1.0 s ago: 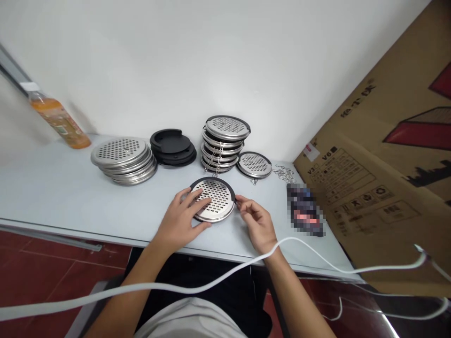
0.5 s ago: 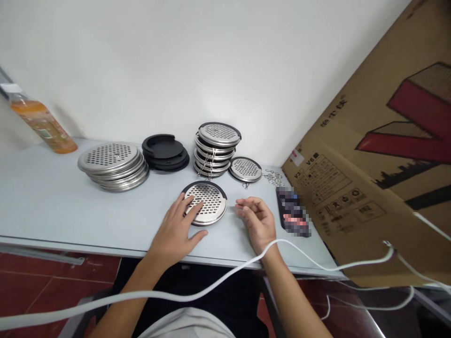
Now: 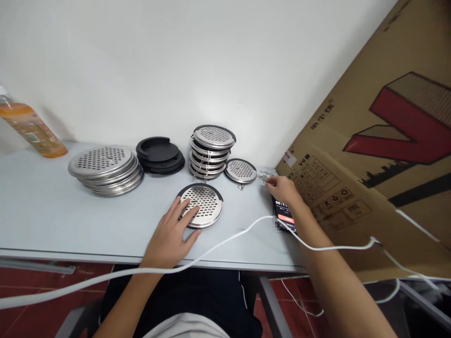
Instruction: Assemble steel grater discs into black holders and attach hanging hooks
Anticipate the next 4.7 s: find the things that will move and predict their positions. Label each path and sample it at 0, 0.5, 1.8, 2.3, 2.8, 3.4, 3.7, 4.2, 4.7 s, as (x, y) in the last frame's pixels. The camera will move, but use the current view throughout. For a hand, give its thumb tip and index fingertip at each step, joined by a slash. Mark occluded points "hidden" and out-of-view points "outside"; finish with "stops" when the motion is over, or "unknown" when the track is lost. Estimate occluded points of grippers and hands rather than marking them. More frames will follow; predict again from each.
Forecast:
right hand: (271, 184)/(267, 184) (268, 183)/(266, 181) (259, 185)/(258, 185) (259, 184)/(262, 184) (261, 188)/(263, 188) (263, 188)/(261, 182) (264, 189)/(263, 185) (265, 188)/(266, 186) (267, 185)/(266, 186)

